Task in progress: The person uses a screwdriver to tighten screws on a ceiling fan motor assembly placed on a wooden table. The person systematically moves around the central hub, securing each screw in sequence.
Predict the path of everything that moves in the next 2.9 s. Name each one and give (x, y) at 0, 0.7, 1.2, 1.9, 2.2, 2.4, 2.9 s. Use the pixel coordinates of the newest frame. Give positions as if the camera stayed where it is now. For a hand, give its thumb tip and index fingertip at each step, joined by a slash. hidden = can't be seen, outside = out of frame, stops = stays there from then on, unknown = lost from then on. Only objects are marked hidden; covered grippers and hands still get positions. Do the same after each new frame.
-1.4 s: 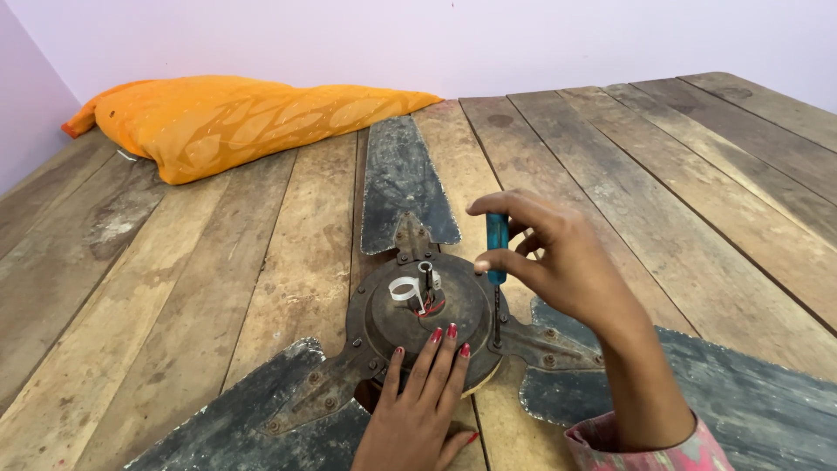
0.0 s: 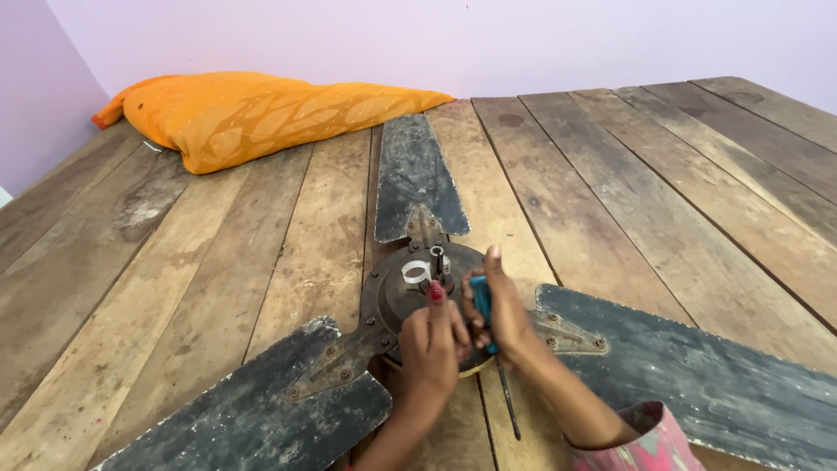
left hand: (433, 290)/(462, 340) (414, 290)/(440, 343) (414, 286)/(443, 340) (416, 284)/(442, 340) (417, 284)/(444, 339) (420, 284)/(445, 338) (425, 285)/(448, 339)

